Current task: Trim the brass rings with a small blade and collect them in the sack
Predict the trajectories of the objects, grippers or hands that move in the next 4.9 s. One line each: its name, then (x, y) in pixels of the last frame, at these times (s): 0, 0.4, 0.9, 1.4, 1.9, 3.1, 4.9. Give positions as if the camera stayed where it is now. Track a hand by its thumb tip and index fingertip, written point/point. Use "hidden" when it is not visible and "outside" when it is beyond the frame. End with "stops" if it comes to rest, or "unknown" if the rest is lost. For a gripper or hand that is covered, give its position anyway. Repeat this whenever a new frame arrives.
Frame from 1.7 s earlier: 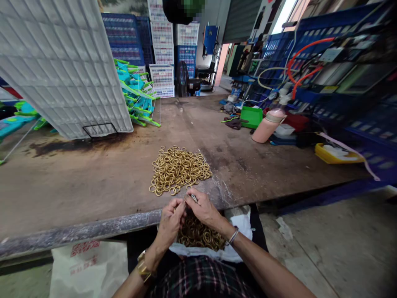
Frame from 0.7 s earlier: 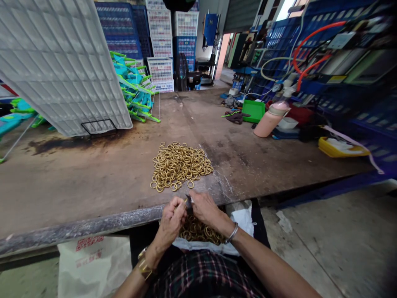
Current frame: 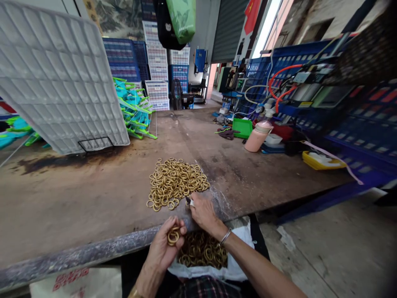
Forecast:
small trimming blade: (189, 201) (190, 214) (191, 211) (192, 213) (190, 219) (177, 198) hidden
brass ring: (185, 210) (183, 215) (182, 217) (183, 219) (183, 218) (170, 242) hidden
left hand: (177, 218)/(177, 222) (181, 214)/(181, 219) (183, 218)/(184, 223) (184, 219)/(182, 226) (181, 219)/(179, 227) (177, 226)/(177, 224) unknown
right hand: (194, 204)/(191, 201) (189, 216)/(185, 215) (184, 212)/(186, 220) (185, 212)/(184, 220) (187, 219)/(185, 223) (182, 201)/(181, 197) unknown

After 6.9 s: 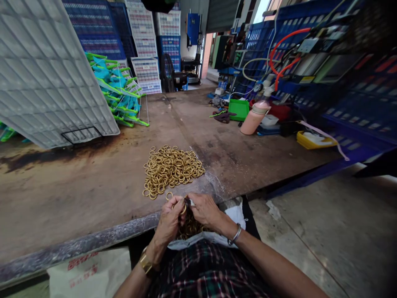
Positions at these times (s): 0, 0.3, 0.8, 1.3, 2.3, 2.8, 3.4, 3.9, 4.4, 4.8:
small trimming blade: (189, 202) (188, 202) (188, 202) (192, 193) (188, 194) (170, 195) (185, 188) (199, 199) (199, 205) (195, 203)
brass ring: (169, 195) (169, 195) (169, 195) (169, 195) (169, 195) (174, 194) (179, 192) (188, 209) (189, 216) (186, 214)
brass ring: (184, 207) (184, 208) (183, 209) (184, 205) (188, 220) (189, 226) hidden hidden hidden hidden
left hand: (184, 199)/(184, 206) (184, 200)/(183, 207) (183, 201)/(182, 209) (182, 204)/(183, 210) (188, 219)/(188, 224) (189, 217)/(189, 218) (191, 220)/(190, 217) (191, 217)/(191, 210) (193, 221)/(192, 226) (185, 218)/(187, 225)
right hand: (194, 205)/(189, 204) (194, 205)/(189, 202) (194, 202)/(190, 201) (199, 196)/(196, 196) (193, 197)/(190, 194) (171, 198)/(170, 192) (183, 191)/(179, 188) (189, 205)/(189, 210) (190, 209)/(194, 217) (188, 204)/(190, 213)

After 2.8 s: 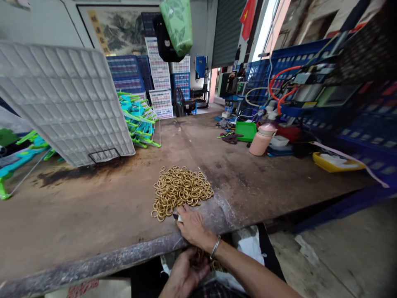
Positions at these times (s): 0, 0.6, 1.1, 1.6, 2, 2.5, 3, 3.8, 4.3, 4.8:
small trimming blade: (177, 218) (193, 210) (207, 224) (207, 231) (203, 228) (193, 238) (192, 224) (191, 201) (196, 200) (190, 195)
brass ring: (182, 216) (187, 214) (196, 235) (197, 243) (194, 240) (189, 238) (202, 246) (181, 245) (179, 249) (180, 254)
left hand: (198, 245)/(197, 247) (199, 249)/(199, 246) (199, 244)/(199, 237) (200, 248)/(200, 255) (193, 244)/(195, 253) (189, 238)/(190, 245) (198, 246)/(201, 258) (182, 237)/(184, 237) (181, 233)/(181, 242) (185, 237)/(183, 236)
right hand: (179, 221)/(178, 214) (192, 214)/(187, 210) (197, 230)/(197, 236) (198, 235)/(202, 245) (196, 228)/(198, 239) (198, 240)/(192, 240) (200, 228)/(195, 227) (194, 203)/(192, 200) (195, 202)/(194, 199) (191, 197)/(191, 196)

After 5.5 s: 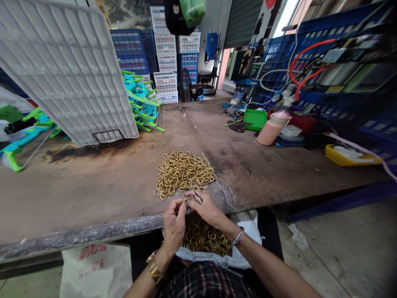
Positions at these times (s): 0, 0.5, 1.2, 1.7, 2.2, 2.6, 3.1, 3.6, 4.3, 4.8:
small trimming blade: (197, 197) (197, 201) (192, 210) (192, 210) (199, 192) (199, 189) (196, 194) (197, 187) (193, 196) (191, 198)
brass ring: (186, 199) (190, 207) (189, 209) (189, 208) (185, 226) (181, 221) hidden hidden hidden hidden
brass ring: (195, 185) (195, 185) (195, 185) (195, 185) (195, 185) (193, 190) (188, 191) (185, 185) (186, 187) (186, 189)
left hand: (186, 202)/(189, 203) (189, 205)/(191, 213) (189, 205)/(189, 214) (189, 206)/(188, 215) (190, 209)/(190, 218) (184, 206)/(184, 210) (190, 192)/(191, 197) (188, 192)/(191, 196) (187, 192)/(187, 197) (187, 193)/(186, 198)
right hand: (189, 200)/(187, 201) (189, 200)/(191, 207) (197, 212)/(192, 211) (196, 214)/(191, 213) (201, 194)/(200, 188) (198, 190)/(196, 187) (192, 193)/(189, 192) (190, 188)/(192, 196) (194, 196)/(190, 197) (194, 199)/(191, 198)

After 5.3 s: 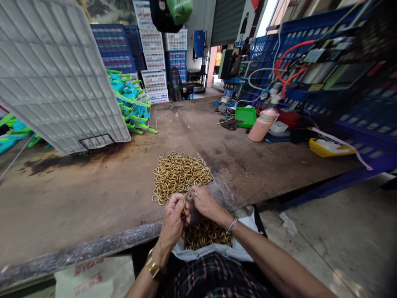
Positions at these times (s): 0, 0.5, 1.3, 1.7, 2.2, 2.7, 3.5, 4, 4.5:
small trimming blade: (194, 193) (194, 193) (193, 193) (193, 194) (193, 193) (188, 202) (202, 191) (202, 186) (201, 189)
brass ring: (186, 197) (184, 201) (185, 205) (186, 205) (187, 205) (186, 206) (189, 210) (181, 212) hidden
left hand: (185, 198)/(185, 203) (180, 198)/(182, 202) (184, 201)/(185, 205) (185, 200)/(184, 203) (186, 201)/(185, 205) (184, 202)/(183, 205) (187, 208)/(186, 212) (181, 206)/(181, 207) (186, 202)/(186, 205)
right hand: (194, 193)/(191, 197) (187, 194)/(187, 200) (186, 195)/(189, 203) (185, 195)/(186, 202) (187, 195)/(187, 201) (191, 204)/(188, 206) (204, 193)/(201, 191) (203, 188)/(202, 186) (194, 192)/(193, 195)

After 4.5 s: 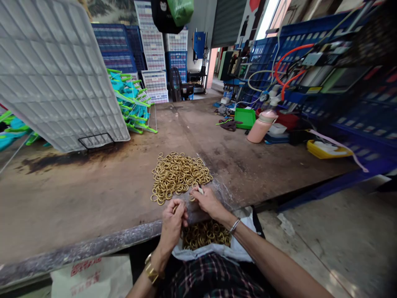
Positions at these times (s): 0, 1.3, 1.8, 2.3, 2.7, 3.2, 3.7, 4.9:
small trimming blade: (200, 190) (188, 207) (188, 206) (204, 190) (199, 192) (206, 202) (204, 209) (194, 220)
brass ring: (192, 197) (184, 206) (184, 206) (188, 245) hidden hidden hidden hidden
brass ring: hidden (199, 192) (199, 192) (199, 192) (198, 201) (198, 216) (196, 222) (194, 222)
left hand: (185, 202)/(184, 205) (183, 203)/(183, 207) (186, 205)/(185, 213) (192, 231)/(192, 235) (189, 231)/(185, 233) (198, 236)/(192, 230) (198, 223)/(196, 228) (196, 219)/(195, 228)
right hand: (193, 192)/(192, 195) (191, 208)/(188, 208) (193, 204)/(190, 204) (202, 192)/(204, 191) (202, 194)/(200, 190) (199, 211)/(200, 212) (195, 214)/(199, 222) (200, 221)/(194, 219)

